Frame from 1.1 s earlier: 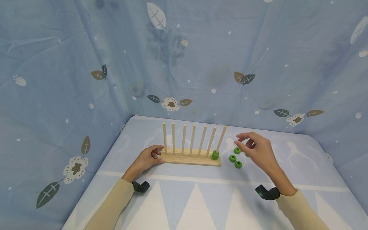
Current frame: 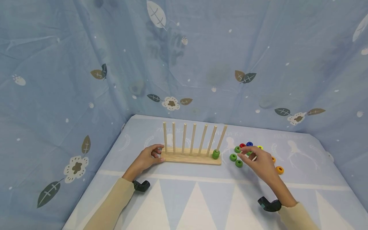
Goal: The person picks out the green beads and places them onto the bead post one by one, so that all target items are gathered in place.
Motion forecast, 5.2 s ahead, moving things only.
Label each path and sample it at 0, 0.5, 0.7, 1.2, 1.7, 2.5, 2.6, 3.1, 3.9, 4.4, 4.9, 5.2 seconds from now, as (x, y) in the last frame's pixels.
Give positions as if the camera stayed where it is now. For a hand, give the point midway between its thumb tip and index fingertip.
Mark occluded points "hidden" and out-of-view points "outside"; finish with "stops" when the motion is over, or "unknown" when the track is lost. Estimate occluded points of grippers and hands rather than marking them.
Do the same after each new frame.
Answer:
green bead: (239, 164) (239, 164) (239, 164) (239, 164) (239, 163) (239, 163) (239, 163) (240, 163) (241, 161) (242, 160) stops
right hand: (239, 154) (239, 159) (239, 160) (238, 162) (238, 163) (237, 164) (238, 164) (238, 164) (239, 162) (240, 161) (241, 159) (240, 158)

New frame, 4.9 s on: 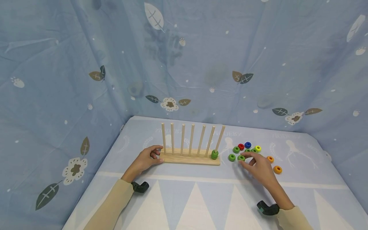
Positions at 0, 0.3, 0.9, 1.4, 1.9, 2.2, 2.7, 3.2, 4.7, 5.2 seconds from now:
green bead: (241, 158) (241, 157) (241, 156) (240, 154) (239, 153) (239, 151) (239, 149) (238, 146) (236, 137) (236, 134)
right hand: (239, 159) (239, 158) (239, 156) (238, 155) (237, 153) (237, 153) (236, 150) (236, 147) (234, 138) (234, 135)

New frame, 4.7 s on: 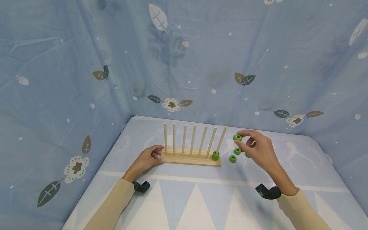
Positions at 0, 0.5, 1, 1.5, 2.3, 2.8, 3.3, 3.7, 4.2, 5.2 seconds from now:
green bead: (237, 138) (237, 135) (236, 132) (233, 129) (230, 126) (228, 126) (226, 125) (217, 151) stops
right hand: (236, 139) (236, 136) (234, 134) (232, 132) (228, 128) (226, 127) (225, 127) (226, 129) (235, 136) (249, 146)

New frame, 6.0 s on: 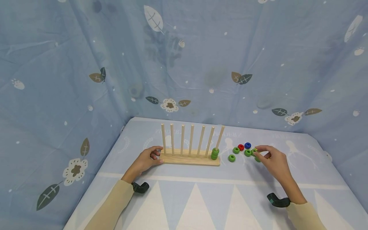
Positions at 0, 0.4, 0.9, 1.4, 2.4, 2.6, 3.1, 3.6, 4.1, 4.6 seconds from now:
green bead: (258, 159) (258, 159) (258, 159) (258, 158) (258, 158) (258, 158) (259, 156) (258, 155) (256, 153) (253, 151)
right hand: (254, 151) (256, 154) (257, 157) (257, 158) (258, 160) (258, 160) (257, 158) (256, 155) (254, 153) (252, 151)

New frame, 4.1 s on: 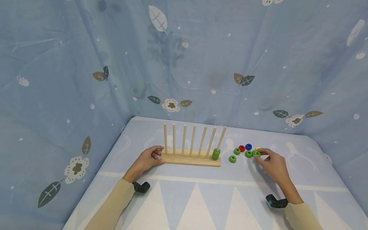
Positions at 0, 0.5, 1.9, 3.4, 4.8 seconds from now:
green bead: (257, 154) (255, 152) (250, 148) (243, 139) (234, 130)
right hand: (255, 154) (253, 152) (249, 148) (241, 139) (232, 131)

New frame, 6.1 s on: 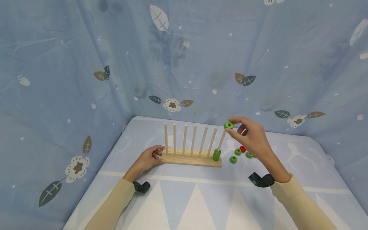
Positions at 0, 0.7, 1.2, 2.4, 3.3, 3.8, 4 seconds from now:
green bead: (229, 125) (227, 126) (219, 149) stops
right hand: (227, 126) (225, 127) (226, 129) (238, 141) (248, 146) (252, 148) (253, 150)

